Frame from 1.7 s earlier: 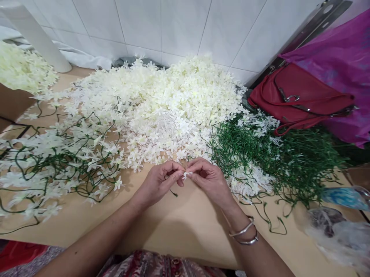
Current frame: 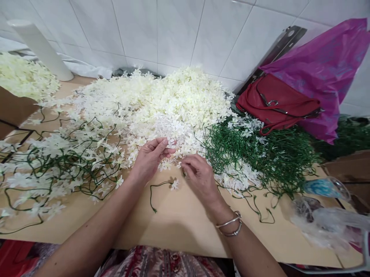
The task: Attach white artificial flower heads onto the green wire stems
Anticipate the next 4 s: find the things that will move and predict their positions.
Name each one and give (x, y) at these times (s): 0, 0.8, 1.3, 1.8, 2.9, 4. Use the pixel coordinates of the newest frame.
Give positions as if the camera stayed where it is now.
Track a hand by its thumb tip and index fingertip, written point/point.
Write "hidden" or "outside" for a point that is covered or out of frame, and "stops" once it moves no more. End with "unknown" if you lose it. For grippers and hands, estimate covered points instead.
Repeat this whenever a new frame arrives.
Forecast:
green wire stem with white blossom: (183, 170) (184, 168) (184, 168) (184, 168) (185, 160) (180, 159)
white artificial flower head: hidden hidden (180, 153) (179, 153) (197, 147) (190, 152)
left hand: (170, 141)/(168, 142) (165, 137)/(161, 138) (168, 141)/(165, 142) (176, 148)/(179, 151) (179, 155)/(183, 152) (179, 150)/(179, 149)
right hand: (183, 163)/(180, 165) (187, 152)/(183, 150) (183, 153)/(179, 156) (181, 156)/(182, 160) (198, 144)/(196, 145) (189, 150)/(188, 150)

